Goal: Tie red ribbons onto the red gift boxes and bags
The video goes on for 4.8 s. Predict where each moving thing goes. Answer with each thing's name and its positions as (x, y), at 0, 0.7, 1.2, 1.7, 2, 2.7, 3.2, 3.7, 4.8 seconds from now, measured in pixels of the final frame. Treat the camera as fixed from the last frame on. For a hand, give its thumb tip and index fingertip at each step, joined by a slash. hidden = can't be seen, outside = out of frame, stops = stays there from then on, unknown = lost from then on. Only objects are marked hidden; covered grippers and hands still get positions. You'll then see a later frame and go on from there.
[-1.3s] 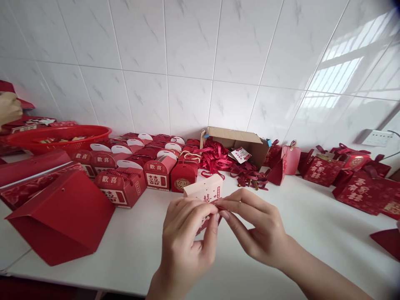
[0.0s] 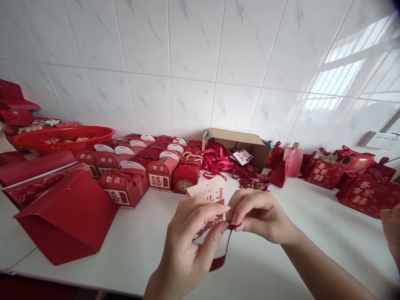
cartoon couple gift box: (208, 203) (207, 200) (212, 214) (228, 225) (229, 225) (246, 220) (241, 234) (245, 227) (247, 223)
red ribbon strap: (225, 250) (220, 239) (232, 214) (227, 218) (228, 218) (229, 212) (220, 241) (229, 242) (240, 240)
left hand: (219, 223)/(228, 216) (211, 214)/(219, 220) (210, 198)/(205, 182) (226, 205)/(225, 205) (228, 206)/(227, 207) (222, 216)/(215, 222) (219, 220)/(216, 212) (230, 231)/(245, 231) (240, 232)/(247, 231)
right hand: (234, 232)/(235, 229) (225, 222)/(225, 218) (236, 212)/(237, 212) (235, 211)/(233, 211) (236, 208)/(236, 207) (256, 199)/(266, 201) (244, 258)/(258, 256) (247, 248)/(261, 245) (252, 235)/(269, 232)

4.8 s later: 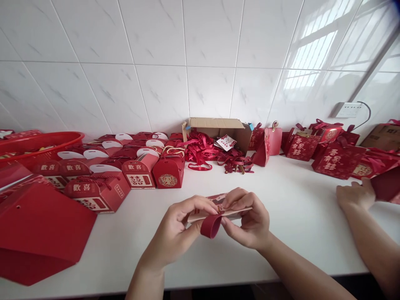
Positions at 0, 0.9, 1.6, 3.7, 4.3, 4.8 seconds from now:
cartoon couple gift box: (217, 208) (218, 214) (214, 216) (300, 158) stops
red ribbon strap: (211, 226) (209, 217) (210, 213) hidden hidden hidden
red ribbon strap: hidden hidden hidden (234, 166) (231, 167) (218, 151)
left hand: (212, 218)/(217, 216) (216, 210)/(209, 192) (215, 204)/(205, 183) unknown
right hand: (223, 219)/(235, 214) (221, 216)/(233, 212) (219, 214)/(229, 209) (228, 169)/(230, 168) (226, 172)/(225, 172) (216, 150)/(219, 148)

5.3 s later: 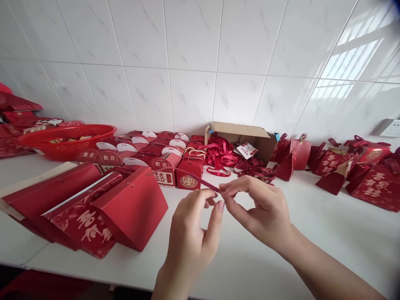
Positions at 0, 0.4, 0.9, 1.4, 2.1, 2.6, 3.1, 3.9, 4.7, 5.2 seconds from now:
red ribbon strap: (205, 183) (219, 197) (228, 236) (235, 232) (277, 228) (256, 225) (255, 230) (250, 187) (245, 163) (264, 168)
plain red gift box: (132, 207) (132, 207) (132, 207) (132, 207) (132, 207) (146, 206) (155, 206) (218, 213) (220, 209) (222, 207)
left hand: (219, 206)/(220, 200) (216, 206)/(218, 224) (229, 220)/(227, 243) (226, 226)/(223, 243) (258, 215)/(262, 233) unknown
right hand: (226, 195)/(226, 200) (235, 208)/(216, 196) (240, 235)/(232, 240) (246, 234)/(241, 242) (272, 227)/(277, 239) (254, 198)/(254, 197) (253, 203)/(254, 202) (257, 173)/(258, 175) (251, 149)/(249, 150) (260, 148)/(256, 149)

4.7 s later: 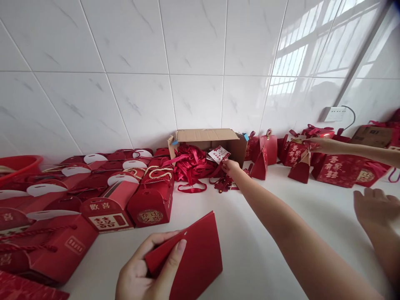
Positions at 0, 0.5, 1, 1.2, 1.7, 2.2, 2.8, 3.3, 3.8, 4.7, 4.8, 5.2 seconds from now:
red ribbon strap: (223, 171) (241, 176) (277, 224) (320, 282) (265, 249) (242, 266) (225, 276) (220, 287) outside (225, 260) (223, 262) (182, 294)
plain red gift box: (194, 255) (196, 251) (194, 262) (201, 273) (204, 271) (204, 272) (208, 278) (211, 279) (221, 266) (244, 256) (244, 255) (234, 257)
white illustrated card: (219, 154) (222, 158) (225, 194) (227, 228) (206, 250) (207, 269) (204, 277) (207, 273) (221, 283) (247, 264) (248, 262) (236, 275)

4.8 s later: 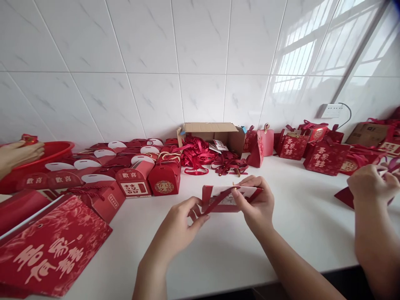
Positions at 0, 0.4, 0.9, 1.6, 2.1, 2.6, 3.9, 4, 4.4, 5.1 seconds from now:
red ribbon strap: (215, 203) (190, 205) (197, 252) (206, 233) (205, 228) (203, 231) (202, 229) (202, 229) (199, 233) (198, 236)
plain red gift box: (229, 200) (223, 202) (212, 211) (211, 207) (212, 209) (210, 211) (210, 208) stops
white illustrated card: (229, 196) (221, 200) (213, 216) (215, 210) (218, 212) (217, 213) (215, 211) stops
left hand: (206, 212)/(205, 214) (163, 213)/(165, 213) (188, 222)/(195, 224) (207, 223)/(218, 212) (208, 216)/(215, 212) (208, 218)/(215, 217) (206, 217)/(211, 214) (207, 218)/(210, 217) (207, 217)/(209, 218) (202, 222)/(207, 224)
right hand: (232, 190)/(243, 192) (224, 202)/(236, 202) (212, 233)/(223, 227) (218, 222)/(228, 218) (216, 223)/(227, 217) (215, 226)/(226, 219) stops

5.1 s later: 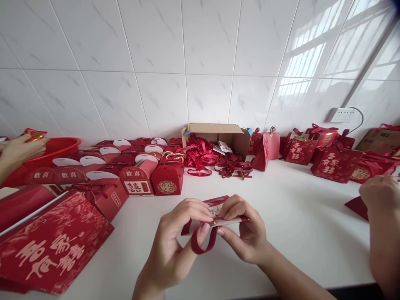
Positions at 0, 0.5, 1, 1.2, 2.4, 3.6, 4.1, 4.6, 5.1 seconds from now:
red ribbon strap: (202, 242) (200, 236) (185, 257) (206, 244) (203, 234) (196, 228) (210, 240) stops
plain red gift box: (212, 212) (214, 215) (221, 206) (222, 206) (226, 207) (220, 201) stops
white illustrated card: (217, 216) (218, 219) (215, 219) (216, 217) (217, 219) (220, 205) (221, 211) stops
left hand: (207, 226)/(212, 229) (207, 221)/(213, 225) (169, 242)/(194, 226) (206, 248)/(217, 240) (200, 231)/(205, 243) (173, 227)/(178, 214) (207, 220)/(219, 211) (208, 220)/(214, 212) (207, 222)/(214, 214)
right hand: (220, 229)/(229, 224) (224, 235)/(231, 226) (227, 235)/(224, 247) (223, 240)/(221, 254) (222, 235)/(219, 247) (227, 217)/(236, 218) (222, 223)/(229, 225) stops

